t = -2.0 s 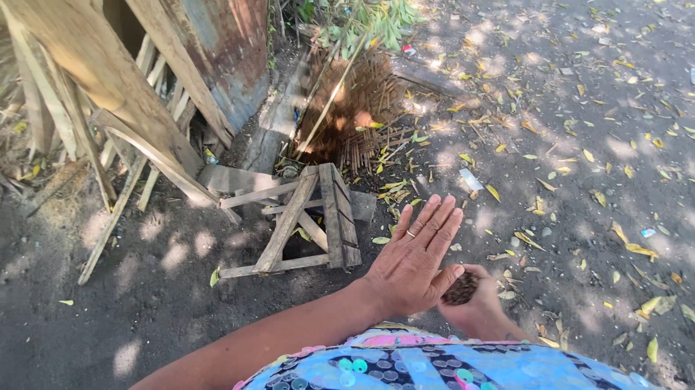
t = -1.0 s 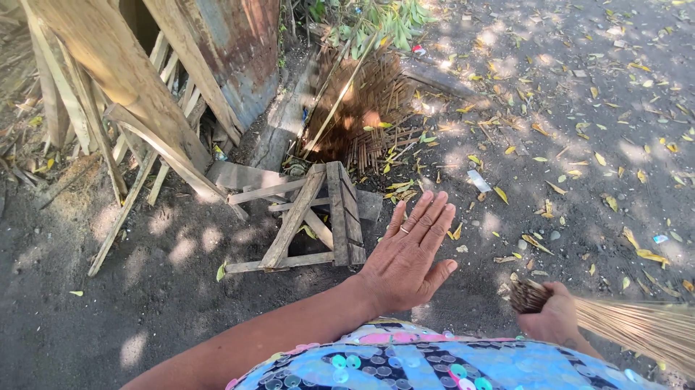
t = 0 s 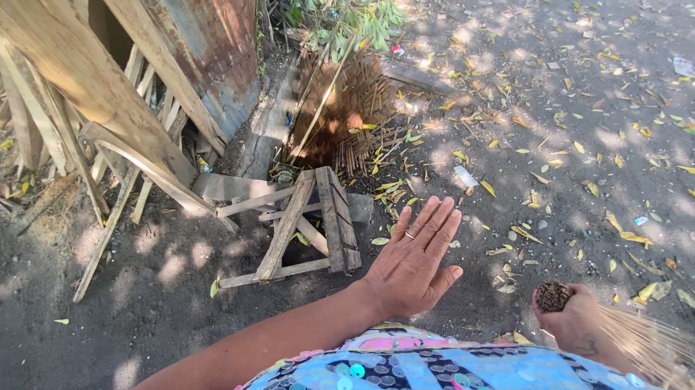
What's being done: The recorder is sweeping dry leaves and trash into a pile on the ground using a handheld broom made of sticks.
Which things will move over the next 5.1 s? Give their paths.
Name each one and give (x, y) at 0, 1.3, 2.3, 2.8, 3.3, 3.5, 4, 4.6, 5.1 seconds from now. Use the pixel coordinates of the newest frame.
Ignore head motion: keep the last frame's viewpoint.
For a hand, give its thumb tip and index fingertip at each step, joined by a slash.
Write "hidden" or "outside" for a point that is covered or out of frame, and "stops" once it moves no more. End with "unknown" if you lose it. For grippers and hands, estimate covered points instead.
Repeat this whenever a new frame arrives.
stick broom: (624, 330) (579, 301) (668, 296) (458, 205) outside outside (473, 169) (346, 123) (233, 198)
left hand: (458, 271)/(454, 213) (475, 277)/(485, 221) (622, 250)/(630, 198) (584, 230)/(584, 178) (580, 225)/(581, 176) (591, 222)/(591, 171) (544, 209)/(536, 160) (380, 178)/(357, 135) (333, 159)/(288, 141)
right hand: (567, 285)/(557, 284) (527, 277)/(518, 274) (599, 256)/(583, 252) (500, 204)/(472, 202) (694, 303)/(684, 293) (692, 299)/(681, 296) (512, 195)/(500, 194) (376, 183)/(369, 183) (305, 229)/(297, 232)

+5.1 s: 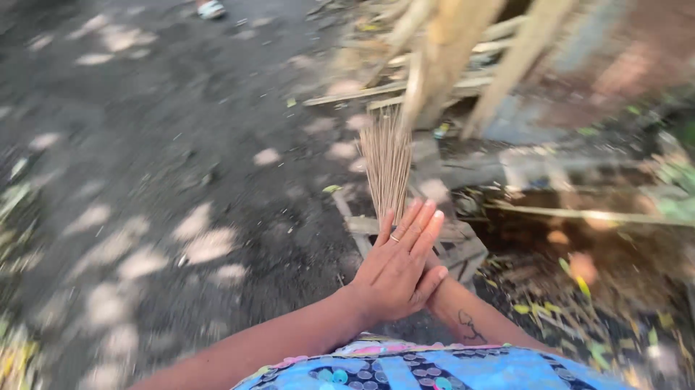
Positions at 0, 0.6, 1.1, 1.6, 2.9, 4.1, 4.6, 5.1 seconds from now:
stick broom: (388, 179) outside outside outside outside outside outside outside
left hand: (440, 272)/(437, 214) outside outside outside outside unknown
right hand: (383, 257)/(379, 249) outside outside outside outside outside outside outside

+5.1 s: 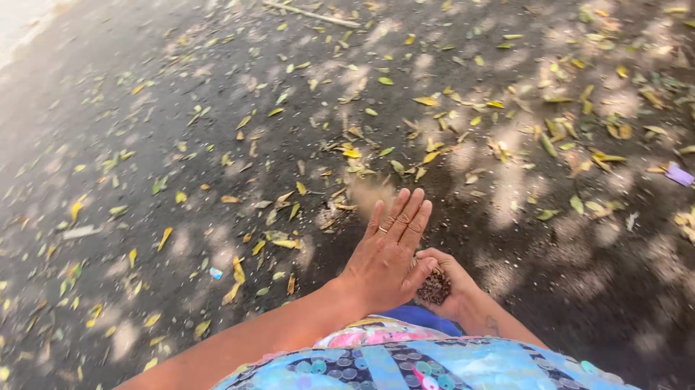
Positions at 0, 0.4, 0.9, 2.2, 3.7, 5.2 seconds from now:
stick broom: (418, 265) (541, 180) (471, 245) (487, 92) outside outside
left hand: (430, 263)/(425, 203) (485, 236)/(498, 177) (497, 154)/(536, 100) (472, 113)/(515, 73) outside outside
right hand: (423, 250)/(420, 257) (513, 228)/(508, 233) (486, 228)/(480, 228) (485, 134)/(470, 132) outside outside

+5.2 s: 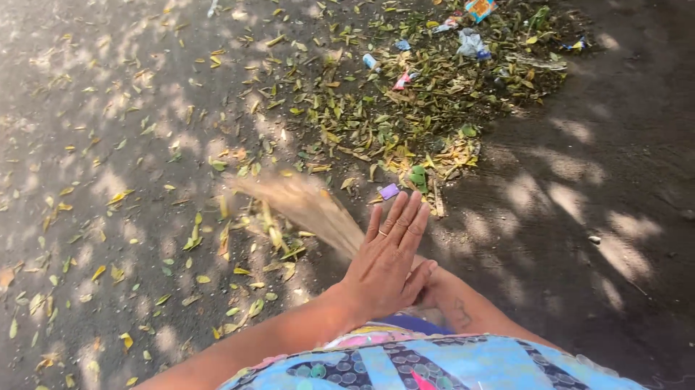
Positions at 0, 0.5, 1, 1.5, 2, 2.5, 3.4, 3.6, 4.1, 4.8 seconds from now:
stick broom: (320, 217) (593, 257) (343, 155) (478, 142) (430, 152) (471, 45) (364, 50) (386, 23) (533, 144) (384, 26)
pile of dry leaves and litter: (424, 92) (424, 92) (424, 92) (424, 92) (424, 92) outside outside outside outside outside
left hand: (430, 265)/(423, 204) (476, 221)/(470, 165) (429, 140)/(434, 86) (411, 107)/(416, 57) (458, 77)/(463, 27) (524, 82)/(534, 29) (456, 28)/outside (455, 26)/outside (431, 14)/outside (428, 24)/outside
right hand: (412, 267)/(391, 254) (568, 235)/(559, 242) (398, 183)/(390, 191) (472, 147)/(469, 162) (410, 157)/(410, 139) (490, 91)/(475, 94) (434, 58)/(420, 66) (435, 61)/(420, 73) (506, 131)/(499, 140) (420, 64)/(412, 69)

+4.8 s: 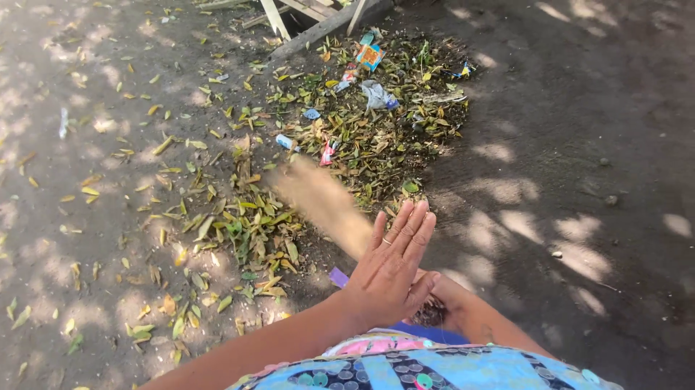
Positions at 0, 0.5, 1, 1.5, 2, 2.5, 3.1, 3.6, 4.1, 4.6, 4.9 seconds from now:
stick broom: (339, 219) (325, 274) (426, 195) (375, 184) (451, 116) (424, 174) (417, 112) (375, 159) (393, 128) (290, 128) (282, 87)
pile of dry leaves and litter: (347, 157) (335, 159) (354, 146) (406, 76) (427, 61) (392, 62) (363, 72) (347, 76) (337, 70) (323, 72) (311, 45)
left hand: (435, 278)/(428, 214) (413, 274)/(403, 216) (446, 244)/(435, 186) (463, 157)/(443, 109) (512, 121)/(493, 77) (454, 96)/(437, 52) (441, 92)/(425, 51) (385, 104)/(363, 65) (397, 106)/(382, 65) (350, 118)/(326, 80) (349, 110)/(326, 72)
right hand: (408, 265)/(399, 271) (406, 281)/(397, 285) (441, 229)/(432, 236) (444, 208)/(431, 210) (474, 140)/(463, 149) (429, 200)/(412, 193) (443, 171)/(446, 155) (389, 187)/(388, 184) (402, 174)/(409, 159) (319, 164)/(316, 165) (323, 133)/(310, 130)

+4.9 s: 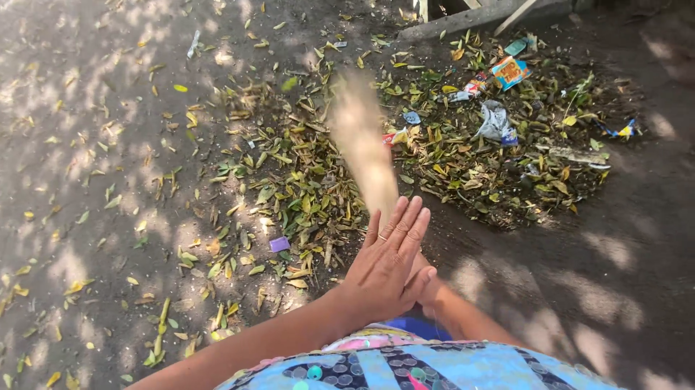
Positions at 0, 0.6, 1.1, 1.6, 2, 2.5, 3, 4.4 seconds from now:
stick broom: (371, 168) (297, 204) (440, 251) (306, 165) (488, 258) (358, 170) (670, 231) (526, 142)
pile of dry leaves and litter: (424, 157) (402, 148) (387, 137) (394, 135) (383, 134) (416, 142) (444, 126) (444, 126)
left hand: (431, 272)/(423, 210) (397, 260)/(387, 201) (395, 244)/(383, 187) (401, 250)/(398, 189) (408, 243)/(402, 181) (474, 232)/(474, 166) (634, 167)/(630, 100) outside
right hand: (393, 247)/(383, 227) (368, 255)/(344, 254) (413, 241)/(409, 243) (386, 245)/(363, 229) (445, 240)/(441, 248) (419, 236)/(408, 214) (630, 210)/(623, 222) (540, 188)/(523, 184)

